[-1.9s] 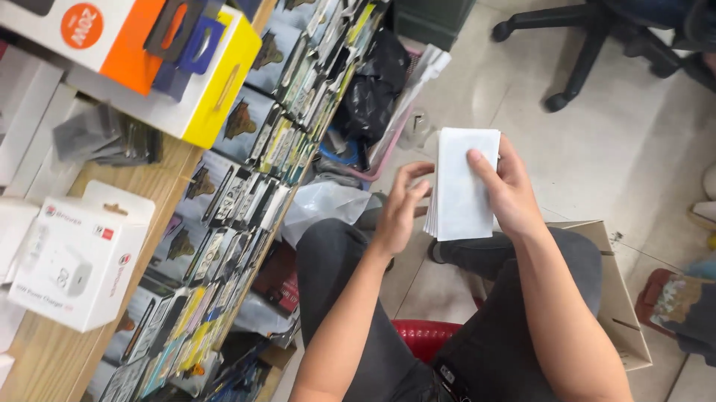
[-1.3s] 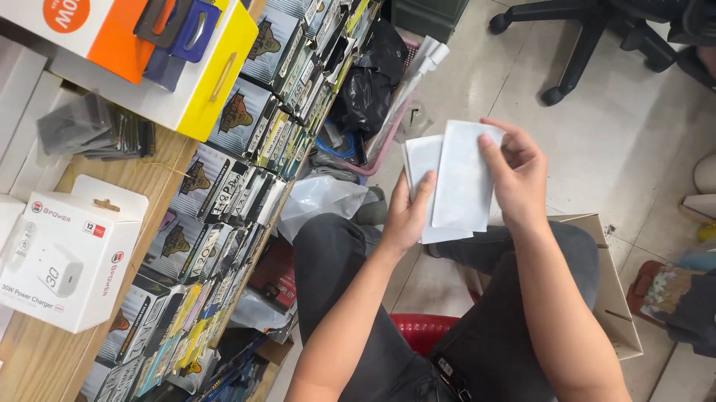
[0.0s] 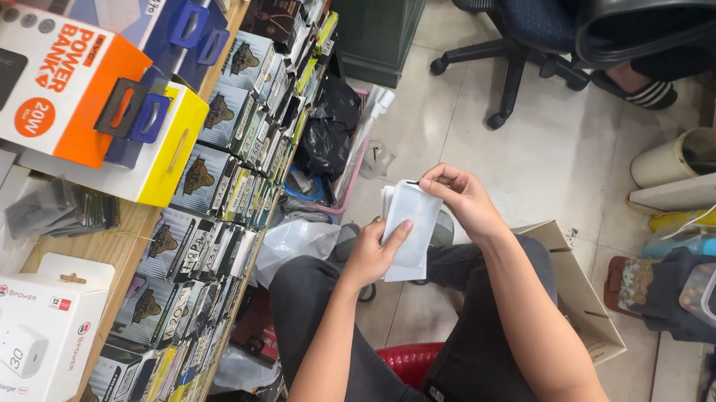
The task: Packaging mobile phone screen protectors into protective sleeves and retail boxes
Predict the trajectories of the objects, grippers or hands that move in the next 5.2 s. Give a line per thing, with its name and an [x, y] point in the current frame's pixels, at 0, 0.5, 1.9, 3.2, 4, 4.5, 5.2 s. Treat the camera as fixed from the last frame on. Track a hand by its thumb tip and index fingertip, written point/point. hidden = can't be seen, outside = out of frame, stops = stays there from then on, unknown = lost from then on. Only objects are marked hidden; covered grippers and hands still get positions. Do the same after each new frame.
stack of white sleeves: [401, 239] [401, 237] [389, 225] [385, 224] [383, 227] [386, 227] [397, 231]
white protective sleeve: [409, 223] [415, 217] [386, 214] [383, 213] [377, 213] [380, 213] [391, 217]
black screen protector with gold winged figure: [412, 217] [431, 168] [398, 169] [397, 173] [390, 172] [392, 172] [406, 175]
left hand: [413, 220]/[401, 249] [408, 219]/[401, 247] [381, 198]/[390, 224] [378, 201]/[391, 224] [370, 201]/[386, 217] [375, 196]/[389, 215] [387, 203]/[400, 220]
right hand: [423, 183]/[423, 184] [439, 161]/[436, 162] [409, 192]/[387, 169] [394, 219]/[377, 182] [397, 221]/[377, 193] [413, 192]/[398, 164] [405, 205]/[376, 197]

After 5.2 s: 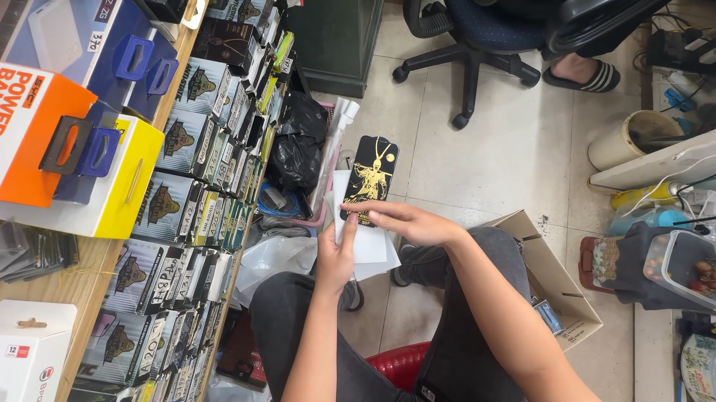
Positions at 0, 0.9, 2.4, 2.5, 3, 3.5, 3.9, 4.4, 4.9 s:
right hand: [370, 208]/[342, 204] [368, 201]/[345, 191] [373, 190]/[358, 168] [379, 182]/[373, 149] [364, 213]/[344, 195] [364, 215]/[348, 184] [377, 185]/[373, 150] [361, 219]/[339, 202] [382, 182]/[382, 145]

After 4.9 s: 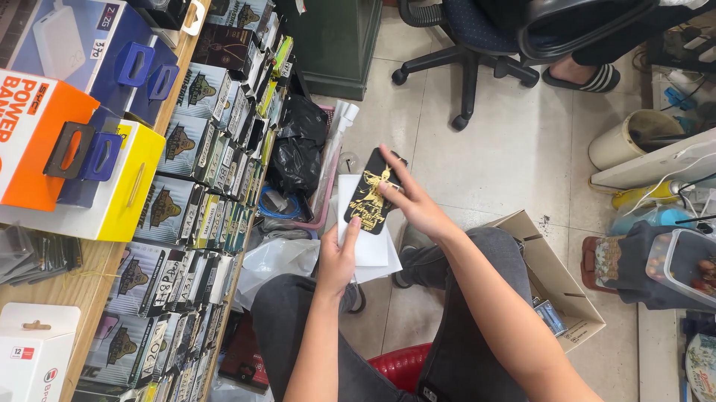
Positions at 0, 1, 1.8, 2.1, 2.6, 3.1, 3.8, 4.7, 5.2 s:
white protective sleeve: [362, 224] [349, 220] [354, 220] [365, 225] [363, 224] [357, 222] [363, 224] [365, 224] [376, 237]
black screen protector with gold winged figure: [375, 191] [359, 185] [364, 185] [377, 190] [374, 188] [369, 187] [372, 189] [375, 187] [382, 192]
left hand: [359, 210]/[371, 229] [342, 207]/[357, 219] [349, 207]/[362, 222] [363, 210]/[373, 233] [360, 210]/[371, 229] [353, 209]/[366, 222] [358, 213]/[369, 222] [363, 211]/[375, 229] [360, 211]/[376, 225]
right hand: [380, 183]/[379, 146] [367, 209]/[351, 181] [379, 189]/[365, 167] [379, 186]/[367, 158] [374, 194]/[355, 184] [364, 220]/[343, 201] [376, 193]/[369, 156] [395, 174]/[406, 141] [375, 193]/[371, 185]

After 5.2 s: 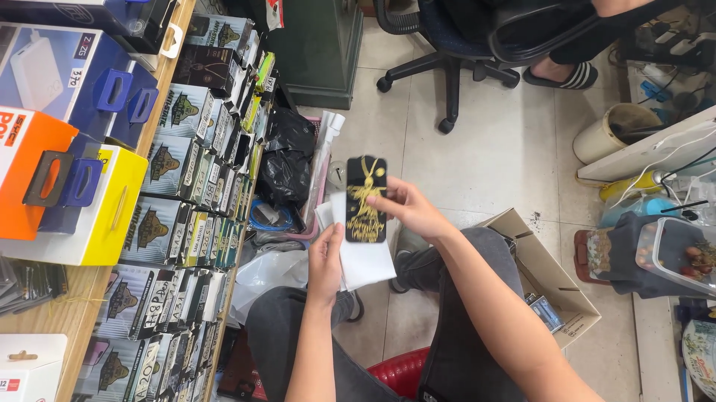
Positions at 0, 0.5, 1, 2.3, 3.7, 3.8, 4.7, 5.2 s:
stack of white sleeves: [354, 246] [348, 244] [350, 247] [345, 236] [367, 232] [366, 231] [356, 231] [350, 237]
white protective sleeve: [362, 243] [367, 258] [370, 262] [370, 250] hidden hidden hidden hidden
black screen protector with gold winged figure: [366, 199] [389, 166] [373, 180] [371, 248] hidden hidden hidden hidden
left hand: [345, 219]/[362, 232] [348, 223]/[361, 235] [356, 223]/[367, 240] [340, 224]/[359, 231] [351, 218]/[371, 216] [350, 218]/[370, 218] [342, 218]/[361, 214] [348, 229]/[347, 215]
right hand: [359, 200]/[355, 192] [387, 165]/[381, 160] [367, 182]/[362, 174] [373, 221]/[369, 208] [495, 269]/[494, 265] [485, 264]/[485, 259] [478, 245]/[475, 239] [453, 188]/[447, 180]

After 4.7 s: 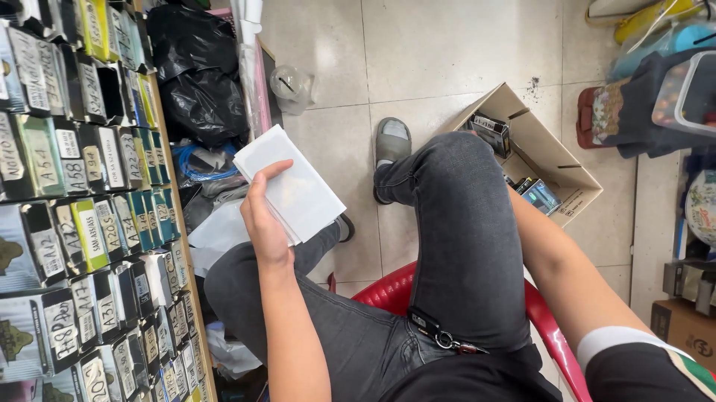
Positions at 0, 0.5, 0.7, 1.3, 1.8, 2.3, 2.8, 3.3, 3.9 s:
stack of white sleeves: [289, 185] [281, 197] [274, 203] [281, 211] [281, 217] [277, 211] [281, 212] [268, 209] [282, 208]
white protective sleeve: hidden [289, 195] [286, 200] [294, 185] [292, 197] [273, 190] [279, 195] [263, 194] [277, 194]
black screen protector with gold gorilla logo: hidden hidden hidden hidden [289, 119] [322, 60] [270, 137] [240, 142] [261, 143]
left hand: [261, 175]/[292, 160] [275, 187]/[269, 168] [275, 188]/[249, 162] [279, 185]/[296, 185] [276, 189]/[300, 197] [258, 183]/[287, 193] [257, 181]/[287, 196] [240, 185]/[270, 187] [257, 187]/[280, 199]
right hand: [465, 142]/[461, 135] [408, 95]/[400, 83] [270, 155]/[255, 122] [289, 113]/[286, 129] [290, 94]/[290, 108] [340, 39]/[336, 55] [274, 106]/[277, 113] [244, 186]/[213, 159] [250, 142]/[232, 85]

